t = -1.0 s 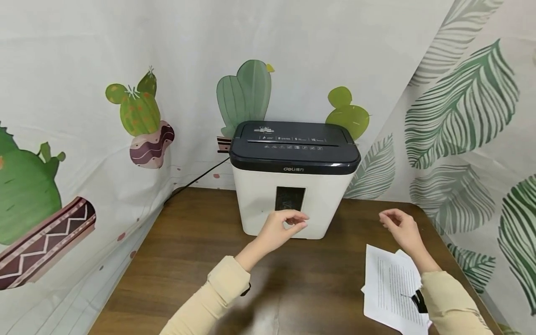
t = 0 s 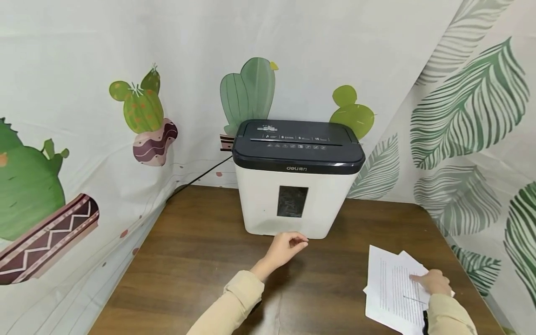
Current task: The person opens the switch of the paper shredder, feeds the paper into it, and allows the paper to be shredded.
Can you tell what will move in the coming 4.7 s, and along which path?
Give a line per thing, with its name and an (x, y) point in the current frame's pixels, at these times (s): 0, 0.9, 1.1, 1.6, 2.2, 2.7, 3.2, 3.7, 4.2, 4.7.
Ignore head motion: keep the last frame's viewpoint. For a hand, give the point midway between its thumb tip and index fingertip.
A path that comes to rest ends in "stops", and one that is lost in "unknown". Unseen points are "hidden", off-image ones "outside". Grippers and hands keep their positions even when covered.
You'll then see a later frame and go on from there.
white sheet with printed text: (398, 288) (397, 284) (391, 280) (370, 268) (340, 267) (332, 264) (317, 255) (303, 245) (300, 233) (298, 229)
left hand: (310, 244) (313, 251) (316, 252) (322, 245) (326, 248) (317, 251) (303, 248) (287, 238) (282, 230) (281, 224)
right hand: (428, 281) (415, 267) (404, 258) (370, 244) (334, 245) (323, 245) (329, 246) (337, 242) (329, 235) (326, 231)

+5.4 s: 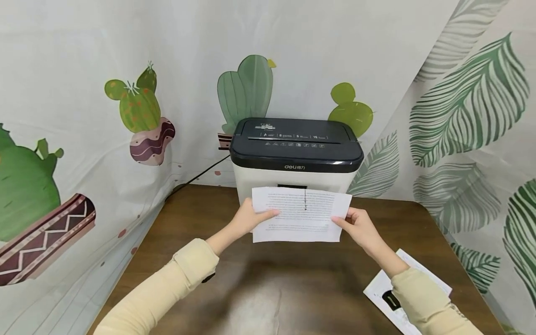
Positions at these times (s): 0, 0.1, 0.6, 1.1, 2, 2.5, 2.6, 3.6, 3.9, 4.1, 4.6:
white sheet with printed text: (300, 215) (301, 212) (298, 196) (297, 175) (300, 124) (302, 111) (303, 113) (298, 120) (297, 123) (297, 125) (295, 129)
left hand: (281, 209) (281, 207) (272, 193) (261, 173) (258, 116) (262, 103) (262, 104) (260, 109) (259, 113) (259, 116) (259, 124)
right hand: (334, 217) (335, 214) (341, 200) (349, 182) (354, 131) (353, 119) (352, 118) (344, 125) (346, 126) (345, 127) (342, 134)

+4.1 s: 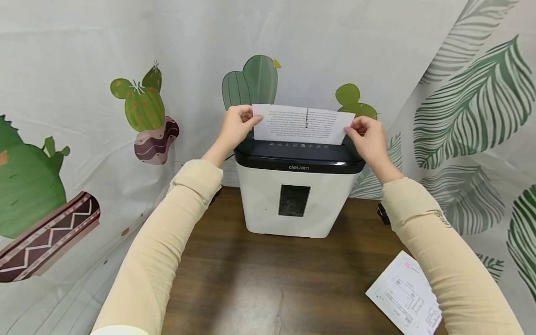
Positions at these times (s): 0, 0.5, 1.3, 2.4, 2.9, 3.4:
white sheet with printed text: (301, 126) (300, 130) (299, 139) hidden hidden hidden
left hand: (264, 117) (264, 124) (270, 130) (268, 142) (270, 153) (280, 187)
right hand: (350, 128) (347, 135) (342, 137) (360, 147) (388, 164) (408, 194)

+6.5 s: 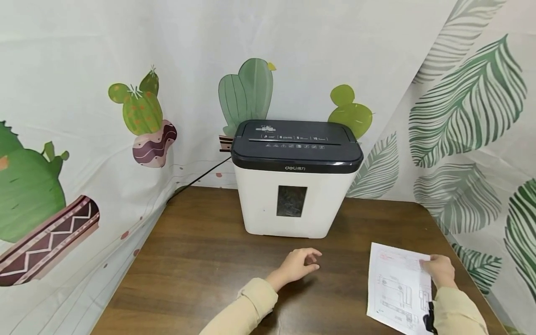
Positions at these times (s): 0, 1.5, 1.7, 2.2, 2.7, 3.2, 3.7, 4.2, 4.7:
white sheet with technical drawings: (400, 288) (344, 264) (339, 257) (330, 252) (315, 245) (304, 229) (303, 214) (306, 199) (305, 182)
left hand: (322, 262) (329, 248) (325, 251) (313, 248) (296, 241) (284, 228) (283, 212) (279, 197) (271, 180)
right hand: (430, 261) (326, 234) (320, 235) (328, 232) (345, 235) (335, 237) (337, 224) (344, 207) (348, 195)

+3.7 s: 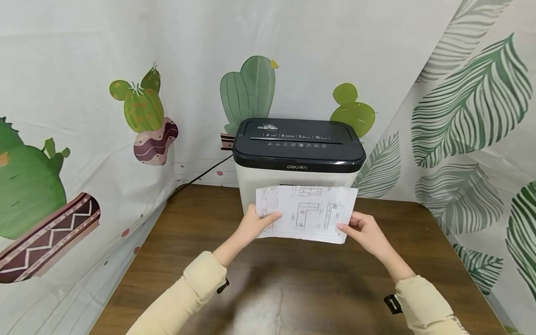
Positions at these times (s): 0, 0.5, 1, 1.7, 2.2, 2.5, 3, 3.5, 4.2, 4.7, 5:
white sheet with technical drawings: (305, 213) (308, 199) (308, 181) (309, 138) (309, 114) (307, 114) (302, 117) (299, 117) (301, 116) (301, 118) (302, 121)
left hand: (284, 212) (281, 196) (273, 178) (263, 136) (264, 115) (265, 112) (261, 117) (259, 112) (260, 111) (261, 114) (264, 117)
right hand: (338, 224) (346, 207) (350, 194) (360, 151) (358, 128) (355, 127) (348, 130) (344, 128) (343, 132) (347, 123) (349, 121)

